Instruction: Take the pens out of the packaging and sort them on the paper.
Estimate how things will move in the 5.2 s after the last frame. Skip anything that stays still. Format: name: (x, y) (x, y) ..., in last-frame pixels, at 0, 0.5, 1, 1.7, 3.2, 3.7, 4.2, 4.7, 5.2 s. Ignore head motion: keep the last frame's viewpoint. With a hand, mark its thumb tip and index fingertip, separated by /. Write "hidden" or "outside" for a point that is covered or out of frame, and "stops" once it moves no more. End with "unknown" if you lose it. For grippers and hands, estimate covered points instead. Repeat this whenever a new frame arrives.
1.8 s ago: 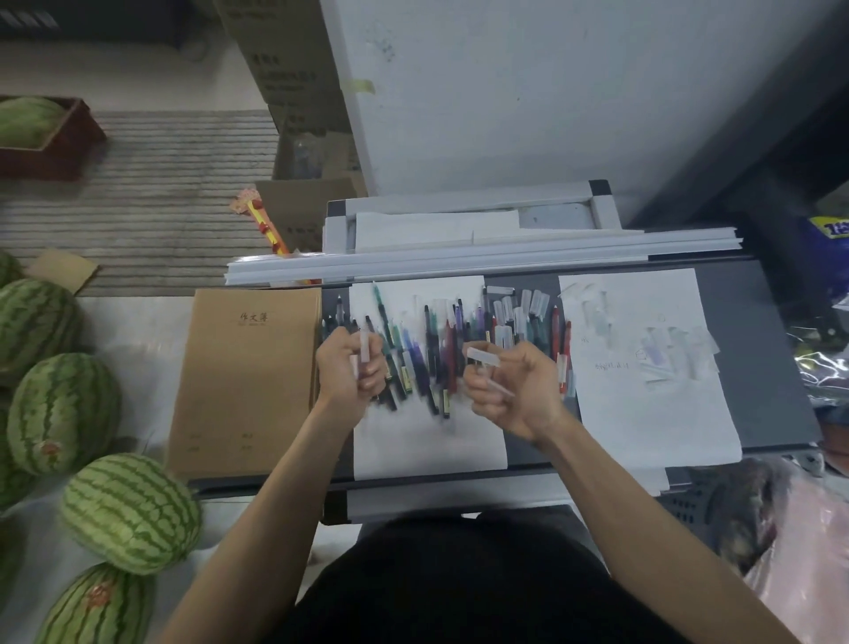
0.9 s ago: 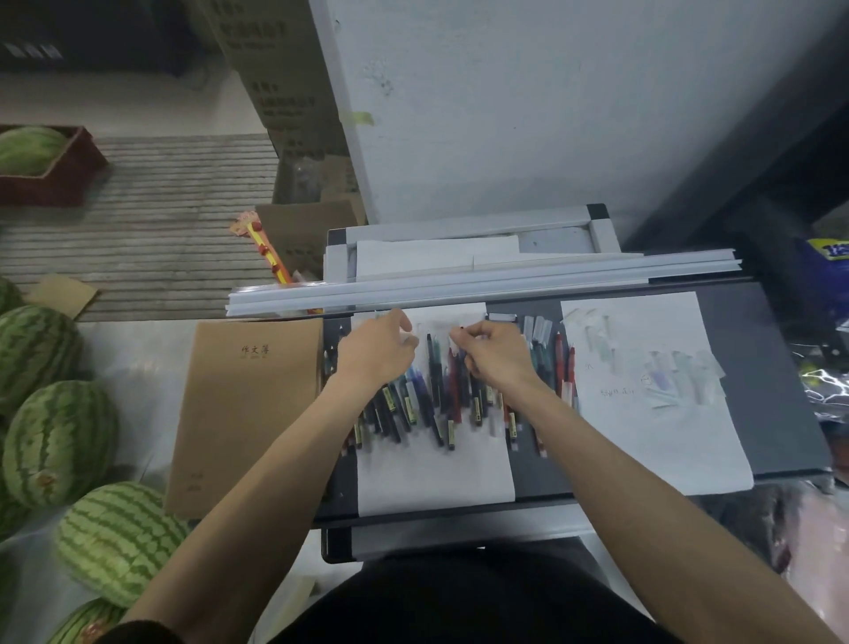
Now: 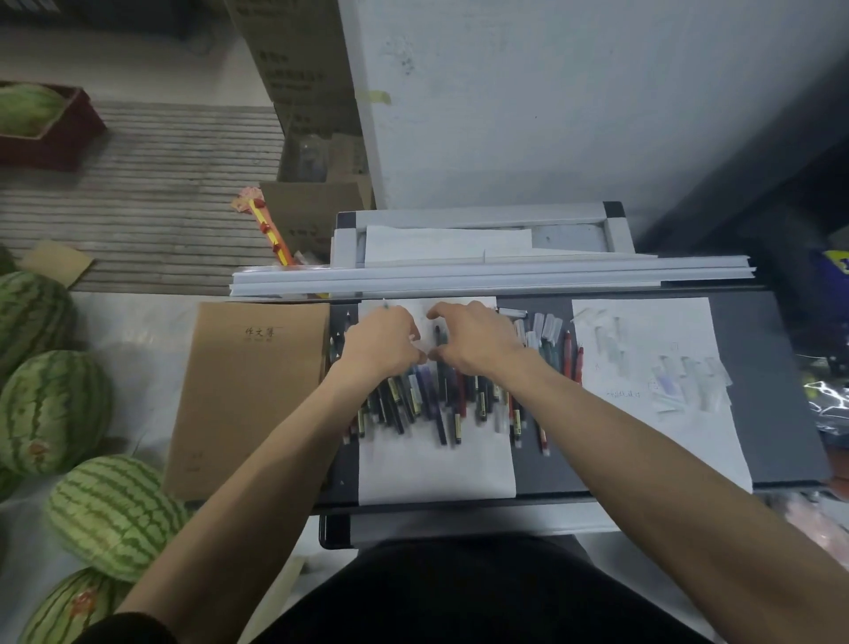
bunch of clear pen caps: hidden hidden (372, 339) hidden (521, 400) (640, 376) hidden hidden hidden
bunch of clear pen caps: hidden hidden (493, 338) hidden (603, 418) hidden hidden hidden hidden
pile of clear pen caps: (686, 384) (686, 384) (686, 384) (686, 384) (686, 384) (686, 384) (641, 356) (638, 366) (658, 372)
left hand: (425, 355)/(412, 334) (419, 325)/(397, 339) (379, 327)/(389, 346) (419, 373)/(403, 372) (534, 376)/(542, 391) (658, 367)/(653, 380) (641, 381)/(654, 351) (647, 386)/(646, 355) (649, 358)/(647, 323)
right hand: (429, 347)/(431, 306) (431, 324)/(441, 314) (489, 326)/(489, 348) (461, 345)/(457, 359) (594, 389)/(584, 410) (705, 387)/(682, 400) (668, 359)/(669, 364) (674, 366)/(667, 355) (727, 371)/(714, 350)

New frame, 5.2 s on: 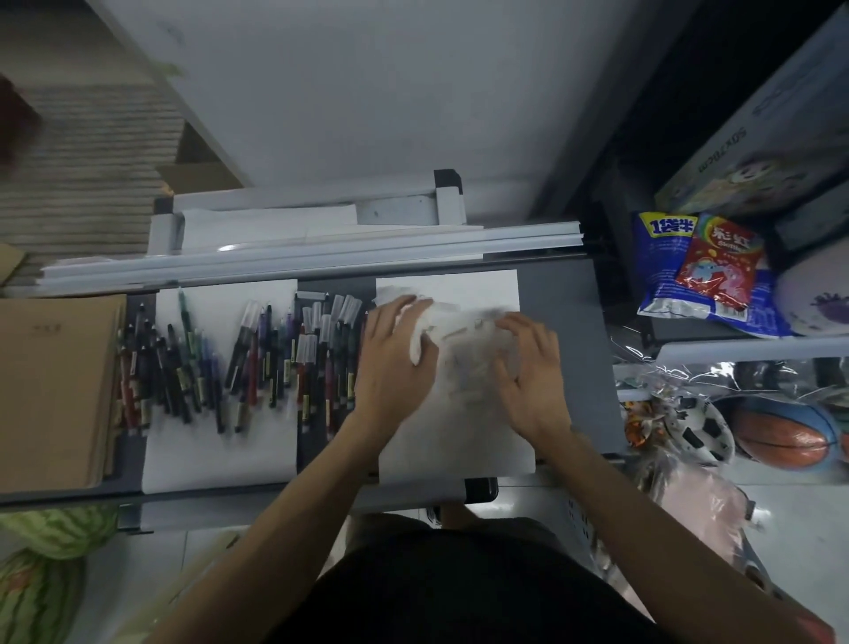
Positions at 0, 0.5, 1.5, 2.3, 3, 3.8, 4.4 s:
pile of clear pen caps: (464, 349) (460, 339) (459, 338) (485, 346) stops
bunch of multicolored pens: (256, 361) (256, 361) (256, 361) (261, 322) (262, 354) (270, 362) (268, 373)
left hand: (424, 337)/(424, 301) (444, 344)/(433, 304) (443, 347)/(440, 314) (261, 372)/(272, 346) (244, 373)/(208, 382) (208, 392)/(204, 413) (171, 372)/(147, 389)
right hand: (499, 348)/(500, 325) (465, 370)/(495, 324) (475, 350)/(488, 308) (343, 336)/(355, 311) (255, 377)/(285, 373) (251, 353)/(273, 350) (254, 353)/(266, 372)

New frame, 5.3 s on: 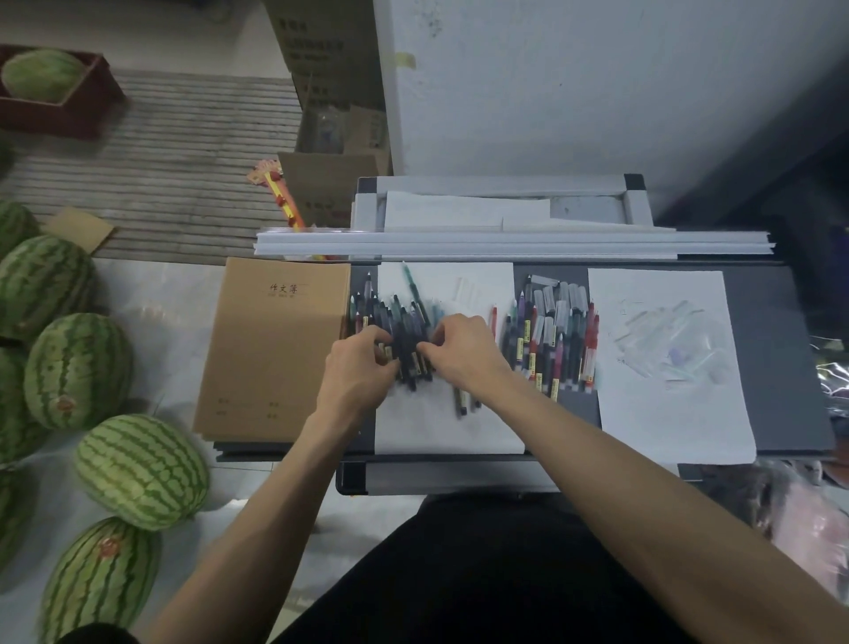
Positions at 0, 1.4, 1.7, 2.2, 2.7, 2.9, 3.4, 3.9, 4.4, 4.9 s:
bunch of clear pen caps: hidden hidden hidden hidden (471, 285) (455, 300) (463, 339) (493, 367) (523, 393) (528, 392)
bunch of clear pen caps: hidden hidden hidden hidden hidden hidden hidden hidden (559, 336) (615, 357)
bunch of multicolored pens: (471, 388) (485, 369) (497, 360) (504, 358) stops
left hand: (396, 360)/(391, 339) (455, 306)/(471, 285) (453, 307)/(470, 286) (450, 299)/(466, 287) (483, 284)/(483, 275) (469, 299)/(471, 291) (479, 315)/(471, 325) (520, 384)/(514, 358) (530, 393)/(516, 372) (538, 388)/(514, 376)
right hand: (423, 342)/(441, 356) (499, 354)/(488, 344) (514, 377)/(514, 365) (511, 369)/(508, 359) (535, 328)/(546, 300) (550, 333)/(545, 307) (547, 334)/(540, 320) (551, 324)/(545, 317) (564, 336)/(551, 321) (596, 327)/(605, 343)

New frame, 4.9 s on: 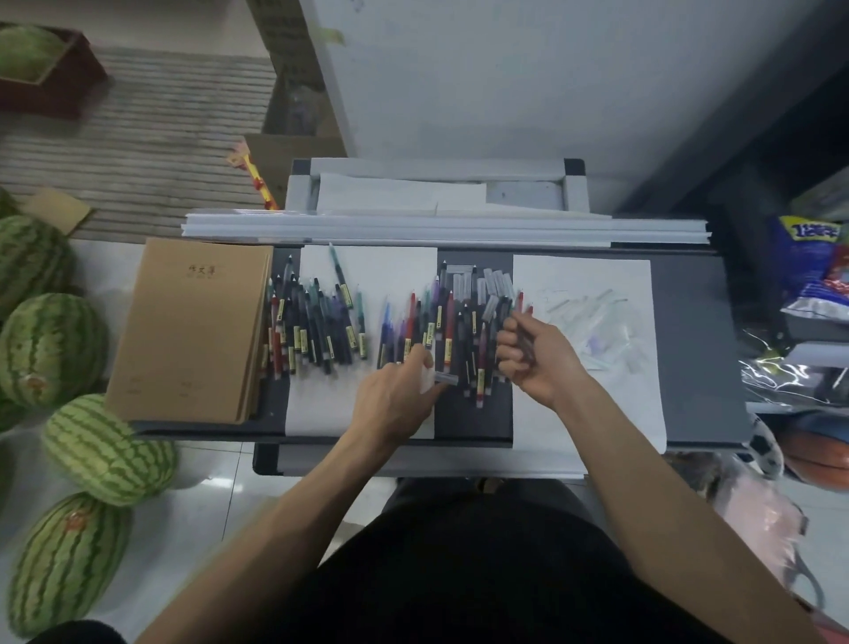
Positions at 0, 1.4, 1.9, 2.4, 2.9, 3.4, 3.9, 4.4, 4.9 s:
bunch of clear pen caps: (438, 378) (440, 278) hidden hidden hidden (418, 277) (565, 313) hidden hidden
bunch of clear pen caps: (523, 345) (518, 259) (565, 334) (535, 315) (515, 308) (496, 303) (630, 347) hidden hidden
left hand: (446, 374)/(426, 362) (447, 270)/(432, 292) (459, 286)/(447, 287) (477, 289)/(458, 298) (460, 274)/(442, 297) (424, 267)/(426, 280) (569, 319)/(556, 337) (599, 324)/(598, 321) (611, 327)/(610, 315)
right hand: (508, 314)/(511, 331) (519, 263)/(512, 287) (562, 316)/(553, 329) (529, 278)/(517, 306) (486, 277)/(503, 295) (495, 278)/(498, 301) (630, 341)/(621, 355) (628, 318)/(628, 309) (617, 334)/(616, 321)

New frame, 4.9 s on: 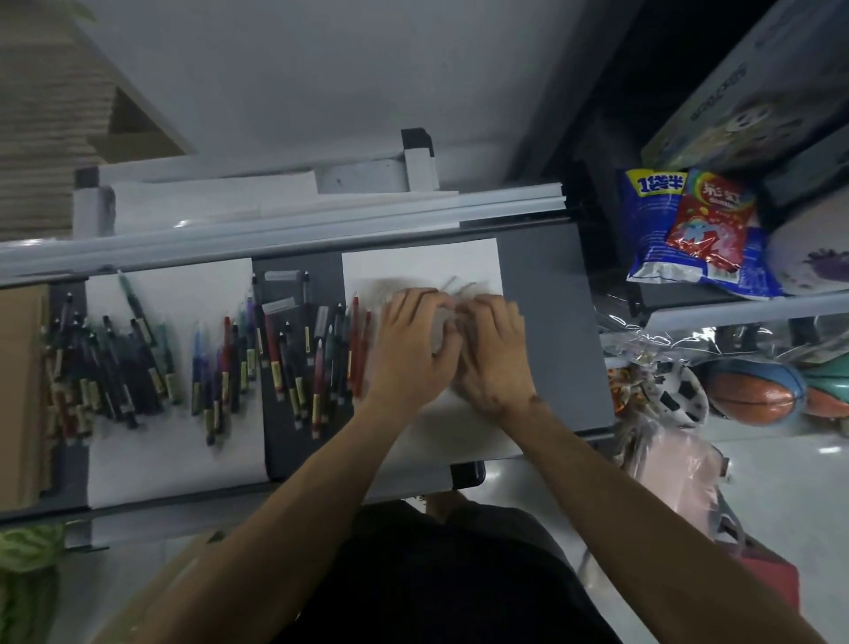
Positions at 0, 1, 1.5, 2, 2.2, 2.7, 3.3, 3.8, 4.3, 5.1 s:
pile of clear pen caps: (455, 319) (453, 305) (401, 323) (435, 330) stops
left hand: (447, 326)/(448, 311) (450, 315)/(445, 282) (379, 337)/(380, 299) (343, 370)/(351, 332) (330, 367)/(343, 325) (268, 306)/(278, 286) (230, 283)/(246, 279) (231, 270)/(243, 281) (267, 284)/(273, 271) (369, 334)/(379, 350)
right hand: (460, 330)/(462, 313) (473, 301)/(463, 279) (426, 335)/(429, 299) (365, 371)/(375, 331) (378, 367)/(390, 339) (324, 323)/(335, 307) (319, 311)/(318, 308) (306, 314)/(316, 312) (316, 310)/(318, 306) (438, 340)/(426, 343)

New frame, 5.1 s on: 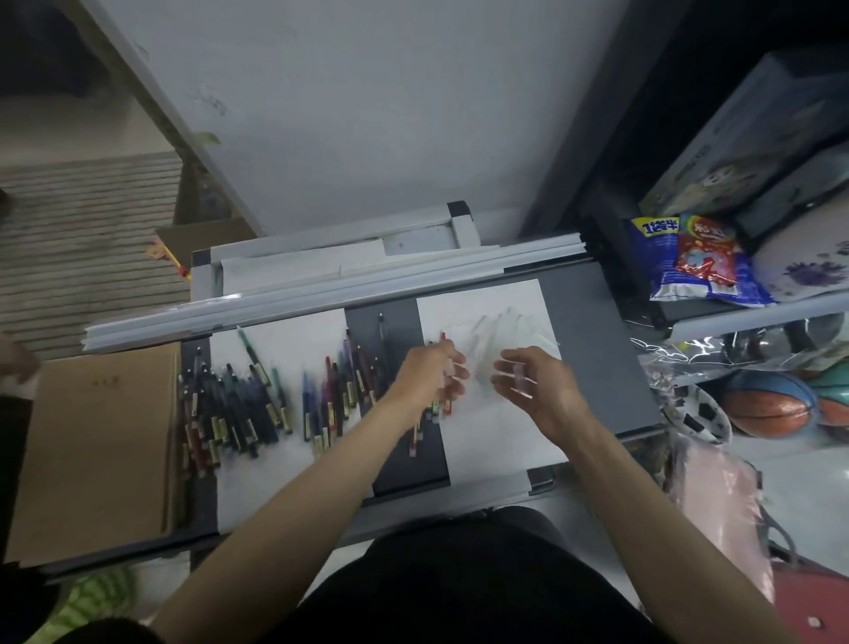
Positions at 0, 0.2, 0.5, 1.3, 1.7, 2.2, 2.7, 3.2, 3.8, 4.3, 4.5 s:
small bunch of red and dark pens: (430, 412) (430, 412) (430, 412) (430, 412) (430, 412) (406, 383) (395, 390) (394, 392) (408, 383) (414, 376) (414, 369)
bunch of multicolored pens: (329, 398) (329, 398) (329, 398) (329, 398) (329, 398) (332, 382) (328, 386) (331, 394) (333, 386) stops
left hand: (455, 357)/(464, 370) (481, 353)/(489, 356) (491, 362)/(507, 339) (483, 370)/(503, 327) (412, 386)/(419, 354) (369, 422)/(359, 418) (386, 434)/(368, 434) (405, 449)/(381, 443) (367, 425)/(360, 441) (350, 404)/(299, 396) (340, 409)/(318, 416)
right hand: (512, 357)/(501, 361) (541, 354)/(528, 345) (534, 352)/(523, 335) (522, 357)/(519, 339) (460, 378)/(465, 363) (403, 387)/(438, 375) (405, 389)/(445, 375) (407, 391)/(428, 396) (430, 381)/(446, 392) (414, 373)/(410, 381) (410, 367)/(411, 381)

